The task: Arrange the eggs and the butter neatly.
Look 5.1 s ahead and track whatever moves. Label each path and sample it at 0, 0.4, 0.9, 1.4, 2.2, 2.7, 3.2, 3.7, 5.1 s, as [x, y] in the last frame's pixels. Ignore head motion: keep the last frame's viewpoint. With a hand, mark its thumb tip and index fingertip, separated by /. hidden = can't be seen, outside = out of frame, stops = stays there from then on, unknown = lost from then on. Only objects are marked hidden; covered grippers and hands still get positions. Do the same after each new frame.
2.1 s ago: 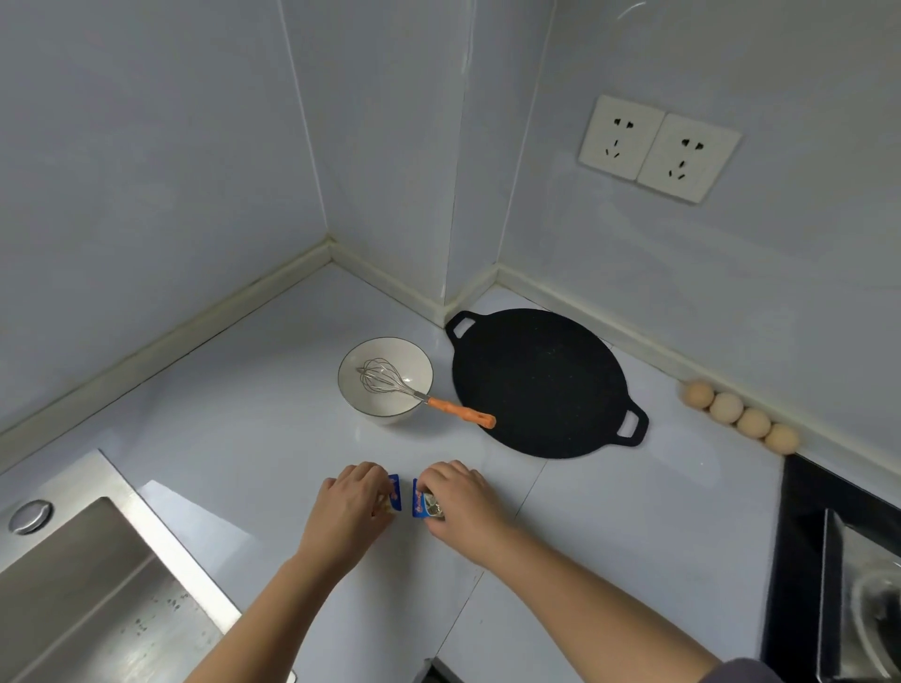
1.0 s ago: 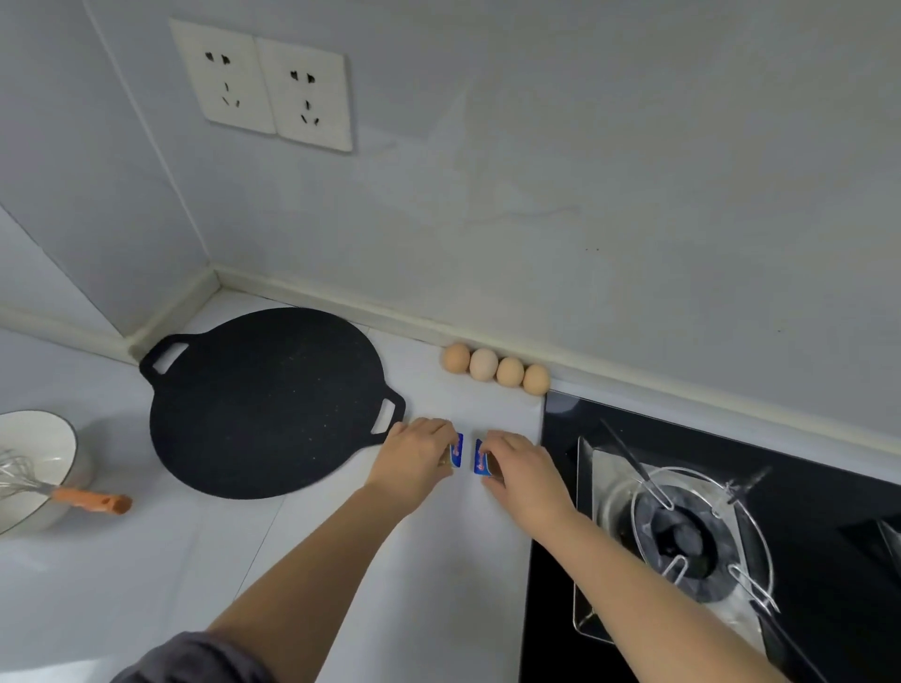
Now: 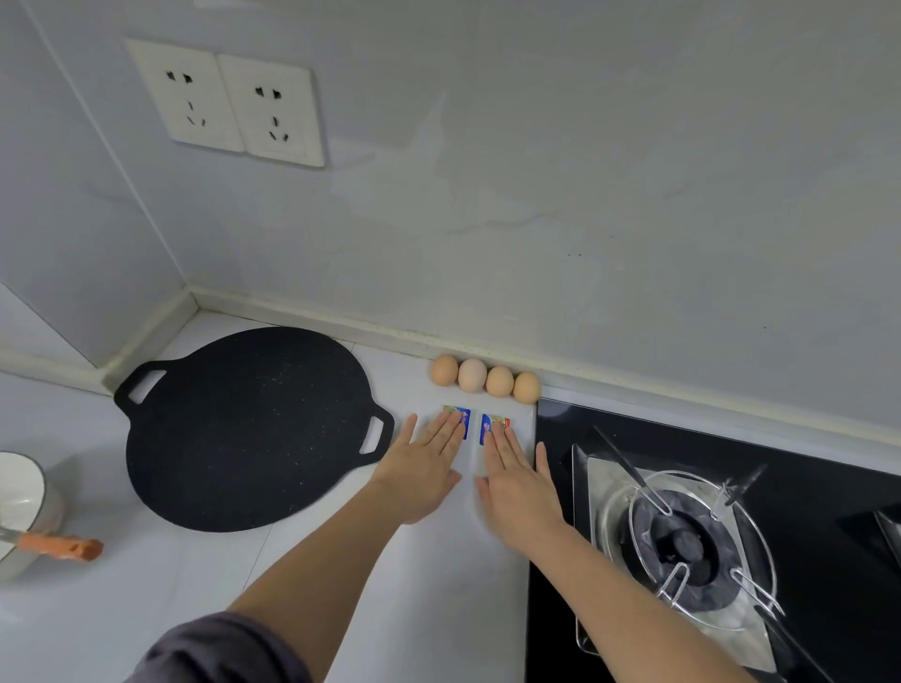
white bowl with dark rim: [17, 510] [17, 510] [17, 510] [17, 510] [17, 510] [147, 497] [435, 509] [469, 515] [452, 544]
wire whisk with orange handle: [21, 539] [21, 539] [21, 539] [21, 539] [21, 539] [191, 519] [500, 544] [538, 537] [521, 557]
left hand: [458, 466]/[460, 418] [422, 458]/[407, 428] [281, 509]/[270, 461] [244, 523]/[234, 476] outside [27, 574]/[62, 514] [378, 562]/[392, 506] [433, 564]/[431, 512] [387, 566]/[401, 518]
right hand: [482, 469]/[491, 425] [479, 476]/[487, 426] [352, 483]/[367, 437] [322, 494]/[339, 437] [15, 515]/[45, 505] [185, 513]/[179, 505] [519, 538]/[501, 534] [560, 529]/[540, 525] [532, 553]/[534, 547]

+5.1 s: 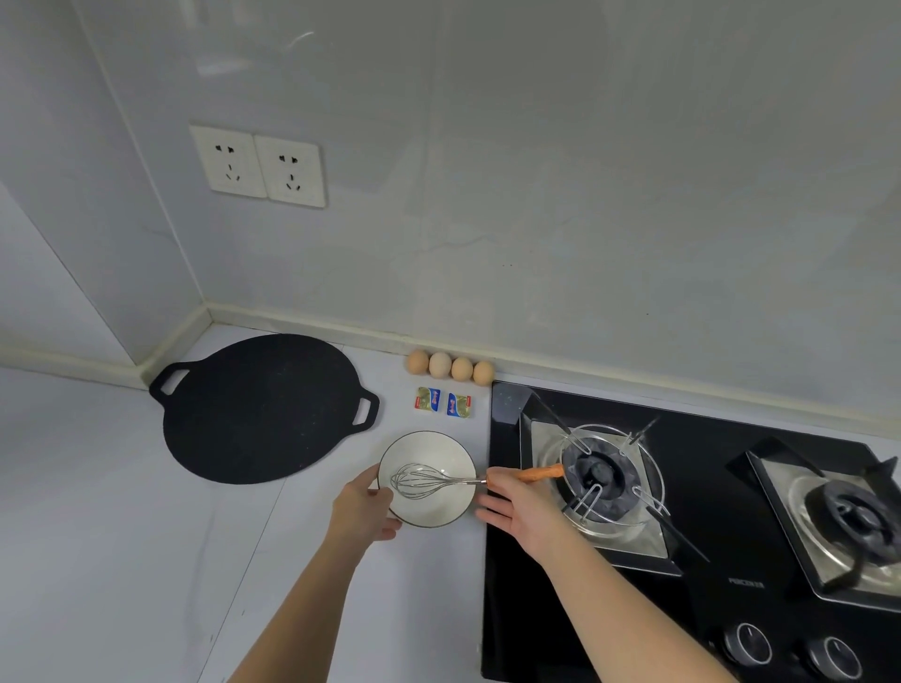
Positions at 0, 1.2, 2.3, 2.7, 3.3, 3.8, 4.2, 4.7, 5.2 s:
left hand: [378, 495]/[388, 465] [174, 470]/[156, 461] [318, 387]/[317, 375] [440, 384]/[441, 352] [442, 377]/[446, 346] [416, 426]/[418, 415] [416, 430]/[419, 413] [425, 398]/[423, 389] [430, 505]/[412, 437]
right hand: [484, 474]/[486, 473] [306, 440]/[308, 442] [416, 381]/[422, 368] [459, 393]/[456, 363] [459, 392]/[457, 353] [463, 413]/[465, 413] [464, 405]/[465, 408] [463, 413]/[462, 405] [447, 519]/[439, 444]

